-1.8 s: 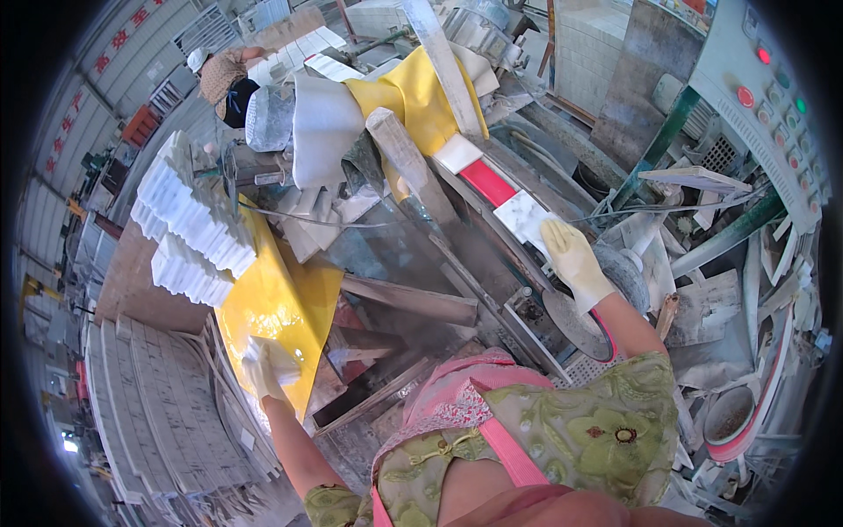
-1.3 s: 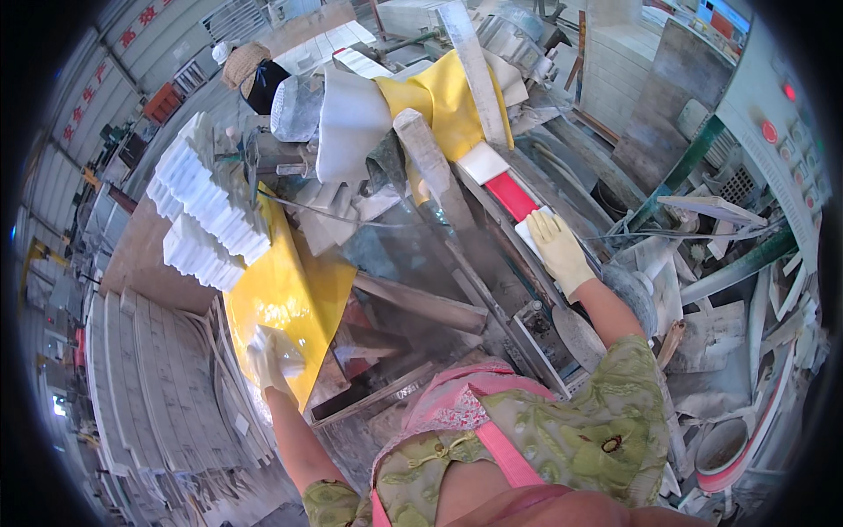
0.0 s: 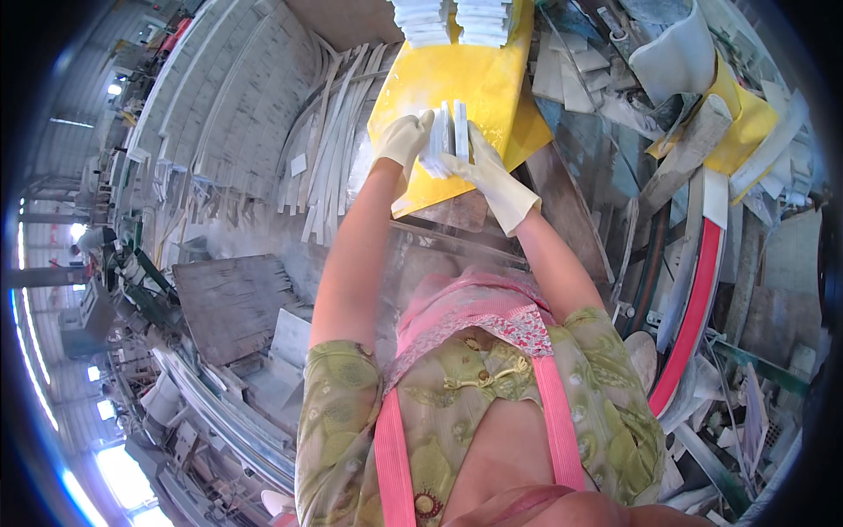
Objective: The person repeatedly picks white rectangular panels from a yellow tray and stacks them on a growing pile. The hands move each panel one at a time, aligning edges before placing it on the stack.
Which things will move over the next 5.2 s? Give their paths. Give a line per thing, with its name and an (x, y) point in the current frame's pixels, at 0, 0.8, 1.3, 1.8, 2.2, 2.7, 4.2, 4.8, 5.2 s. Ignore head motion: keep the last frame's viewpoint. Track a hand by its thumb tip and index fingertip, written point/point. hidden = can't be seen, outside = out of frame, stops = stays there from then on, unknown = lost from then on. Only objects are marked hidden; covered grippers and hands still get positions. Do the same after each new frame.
small stack of white marble tiles: (436, 142) (436, 139) (427, 135) (444, 129) (447, 126) (427, 129) (441, 115) (414, 150) (378, 51)
left hand: (433, 115)/(422, 126) (433, 119)/(420, 140) (460, 161)/(401, 130) (470, 157)/(409, 126) (466, 150)/(423, 123) (467, 129)/(446, 123) (470, 134)/(451, 134) (406, 144)/(421, 147) (357, 44)/(378, 48)
right hand: (437, 156)/(456, 121) (445, 170)/(453, 139) (441, 116)/(432, 106) (441, 107)/(444, 119) (442, 103)/(445, 111) (493, 78)/(483, 81) (549, 218)/(568, 233) (505, 163)/(512, 168) (470, 147)/(476, 131)

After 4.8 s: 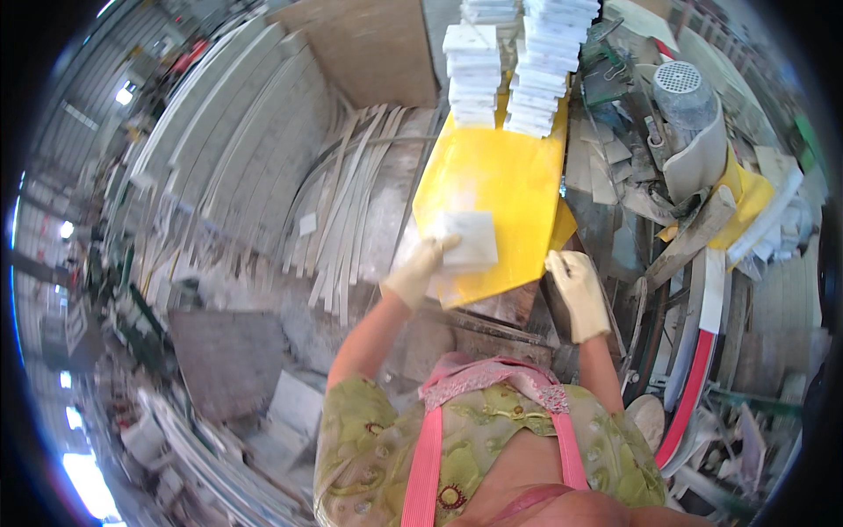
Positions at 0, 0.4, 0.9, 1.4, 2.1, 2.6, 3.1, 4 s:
small stack of white marble tiles: (465, 241) (439, 133) (479, 19) (481, 18) hidden hidden hidden hidden
left hand: (461, 237)/(468, 237) (422, 123)/(436, 128) outside/(473, 11) (465, 12)/(456, 22) (394, 4)/(399, 5) (316, 340)/(317, 342) (297, 348)/(299, 352) (318, 233)/(309, 238)
right hand: (552, 261)/(554, 263) (512, 239)/(518, 223) (512, 242)/(518, 228) (513, 239)/(519, 225) (516, 237)/(521, 223) (520, 233)/(526, 218) (515, 205)/(521, 195) (495, 204)/(529, 202)

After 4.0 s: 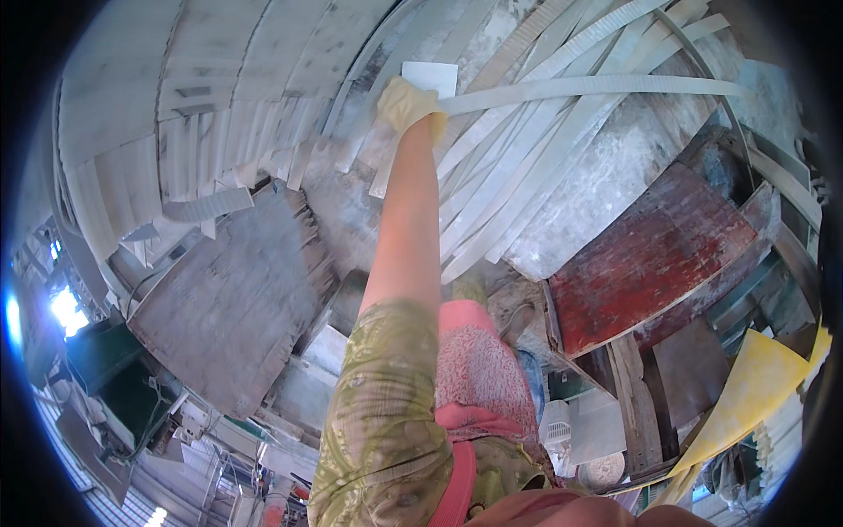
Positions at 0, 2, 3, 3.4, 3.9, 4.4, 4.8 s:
white square marble tile: (429, 82) outside (651, 525) hidden hidden hidden hidden
right hand: (689, 469)/(699, 461) outside (694, 485)/(694, 440) (702, 449)/(701, 406) (698, 418)/(693, 383) (687, 403)/(679, 371) (681, 403)/(671, 369)

